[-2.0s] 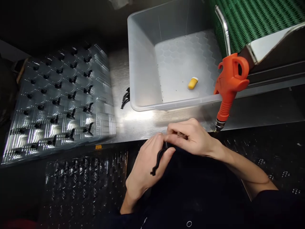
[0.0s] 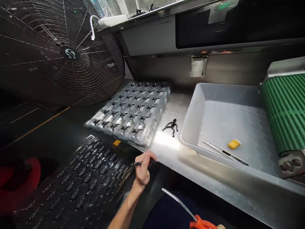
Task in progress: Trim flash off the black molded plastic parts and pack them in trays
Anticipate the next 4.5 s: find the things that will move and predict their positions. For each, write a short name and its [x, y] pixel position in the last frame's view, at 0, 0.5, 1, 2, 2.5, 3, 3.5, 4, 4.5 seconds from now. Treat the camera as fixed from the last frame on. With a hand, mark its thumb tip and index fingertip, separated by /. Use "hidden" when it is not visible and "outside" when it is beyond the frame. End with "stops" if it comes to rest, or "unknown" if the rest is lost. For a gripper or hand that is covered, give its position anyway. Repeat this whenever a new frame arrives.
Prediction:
black forked plastic part: [147, 163] [140, 165] [149, 161] [182, 178] [217, 196] [226, 194] [230, 206] [229, 205] [211, 190]
orange air blow gun: hidden hidden [233, 218] [233, 146] stops
left hand: [144, 153]/[154, 164] [140, 156]/[150, 165] [161, 158]/[160, 156] unknown

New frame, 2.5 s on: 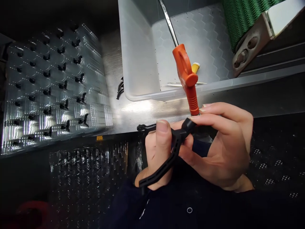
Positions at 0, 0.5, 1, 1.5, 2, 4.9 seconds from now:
black forked plastic part: [178, 137] [187, 128] [193, 136] [191, 137] [175, 132] [117, 105]
left hand: [161, 118]/[180, 158] [194, 131]/[202, 115] [218, 136]/[201, 115] [177, 133]/[205, 150] [167, 122]/[207, 135] [148, 114]/[144, 110]
right hand: [175, 139]/[189, 125] [187, 126]/[192, 117] [192, 126]/[192, 114] [187, 134]/[189, 123] [170, 128]/[176, 119] [184, 172]/[177, 165]

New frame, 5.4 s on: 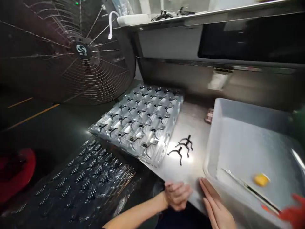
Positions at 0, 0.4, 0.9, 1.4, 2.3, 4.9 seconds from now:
clear tray filled with black parts: [141, 121] [141, 121] [141, 121] [141, 121] [146, 110] [51, 113]
left hand: [188, 201]/[191, 192] [189, 211]/[195, 205] [127, 153]/[131, 154] [118, 145]/[125, 148] [116, 144]/[125, 149] outside

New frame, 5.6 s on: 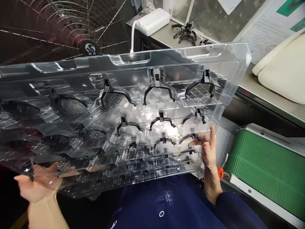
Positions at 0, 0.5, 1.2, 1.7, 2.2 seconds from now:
clear tray filled with black parts: [124, 127] [122, 129] [125, 124] [126, 125] [128, 123]
left hand: [17, 171]/[45, 142] [25, 173]/[29, 142] [19, 168]/[47, 144] [14, 173]/[51, 143] unknown
right hand: [205, 141]/[205, 126] [205, 143]/[207, 124] [207, 144]/[210, 124] [209, 144]/[212, 124] [208, 146]/[213, 125]

